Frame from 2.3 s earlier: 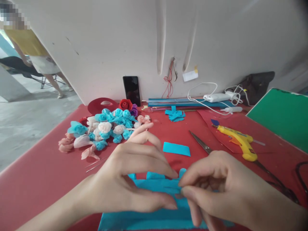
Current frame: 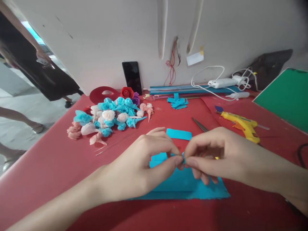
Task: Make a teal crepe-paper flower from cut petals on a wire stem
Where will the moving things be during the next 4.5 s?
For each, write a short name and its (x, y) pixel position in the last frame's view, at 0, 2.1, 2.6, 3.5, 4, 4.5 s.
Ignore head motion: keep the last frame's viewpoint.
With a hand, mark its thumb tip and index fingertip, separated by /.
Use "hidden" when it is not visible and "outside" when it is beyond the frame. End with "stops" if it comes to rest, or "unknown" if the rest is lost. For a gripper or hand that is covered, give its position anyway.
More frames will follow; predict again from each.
wire stem with teal crepe-paper tip: (183, 159) (196, 175) (198, 179) (194, 175) (193, 169) (191, 176)
left hand: (180, 159)/(180, 172) (187, 174)/(190, 182) (194, 180)/(193, 186) (189, 168)/(193, 179) (177, 159)/(182, 161) (187, 178)/(187, 173)
right hand: (185, 161)/(188, 172) (206, 181)/(198, 184) (208, 176)/(225, 206) (190, 177)/(192, 188) (199, 177)/(209, 187) (194, 178)/(202, 191)

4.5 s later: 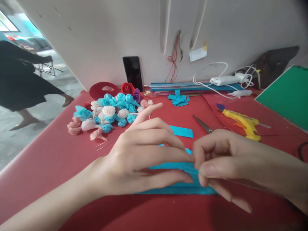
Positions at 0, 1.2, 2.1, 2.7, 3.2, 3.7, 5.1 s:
wire stem with teal crepe-paper tip: (193, 171) (188, 163) (185, 157) (190, 164) (194, 173) (187, 168) (172, 127)
left hand: (189, 173)/(189, 168) (181, 160)/(188, 166) (169, 150)/(182, 151) (183, 157)/(186, 170) (189, 160)/(206, 184) (187, 174)/(195, 174) (175, 133)/(176, 137)
right hand: (196, 173)/(204, 186) (194, 166)/(202, 178) (191, 159)/(204, 167) (190, 162)/(204, 172) (194, 170)/(202, 182) (189, 173)/(196, 185) (175, 143)/(168, 139)

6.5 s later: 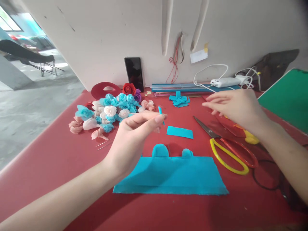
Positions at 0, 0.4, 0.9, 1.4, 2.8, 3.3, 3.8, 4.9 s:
wire stem with teal crepe-paper tip: (161, 113) (184, 136) (189, 146) (190, 142) (190, 133) (190, 134) (189, 132) (183, 128)
left hand: (163, 116)/(164, 126) (184, 143)/(187, 152) (188, 151)/(191, 156) (181, 139)/(194, 148) (180, 141)/(192, 133) (182, 143)/(194, 135) (181, 140)/(194, 135) (176, 136)/(187, 131)
right hand: (207, 104)/(206, 99) (191, 134)/(188, 134) (187, 148)/(188, 150) (191, 138)/(193, 141) (192, 131)/(193, 131) (191, 134)/(192, 134) (182, 146)/(181, 148) (203, 106)/(209, 110)

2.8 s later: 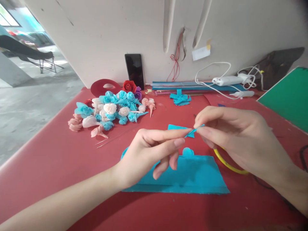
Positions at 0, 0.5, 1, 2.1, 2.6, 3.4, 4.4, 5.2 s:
wire stem with teal crepe-paper tip: (193, 132) (192, 132) (191, 131) (185, 127) (184, 125) (188, 130) (194, 136) (195, 136)
left hand: (182, 140)/(195, 132) (183, 142)/(197, 134) (182, 139)/(196, 134) (177, 135)/(189, 129) (177, 133)/(189, 130) (181, 137)/(192, 129) (188, 146)/(197, 134) (183, 146)/(197, 136)
right hand: (194, 130)/(195, 129) (193, 132)/(195, 132) (184, 145)/(183, 147) (205, 105)/(211, 109) (220, 106)/(212, 106) (213, 146)/(197, 141) (193, 137)/(197, 138) (193, 141)/(194, 136)

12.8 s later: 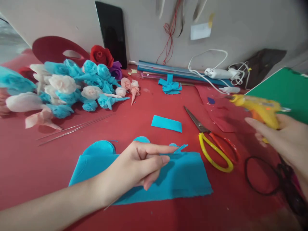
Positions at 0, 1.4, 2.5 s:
wire stem with teal crepe-paper tip: (180, 150) (183, 156) (180, 158)
yellow hot glue gun: (259, 108) (237, 123) (237, 123)
left hand: (170, 156)/(183, 152) (173, 164)/(187, 157) (170, 162)/(187, 155)
right hand: (245, 122)/(252, 128) (236, 68)/(236, 79) (184, 159)/(185, 158)

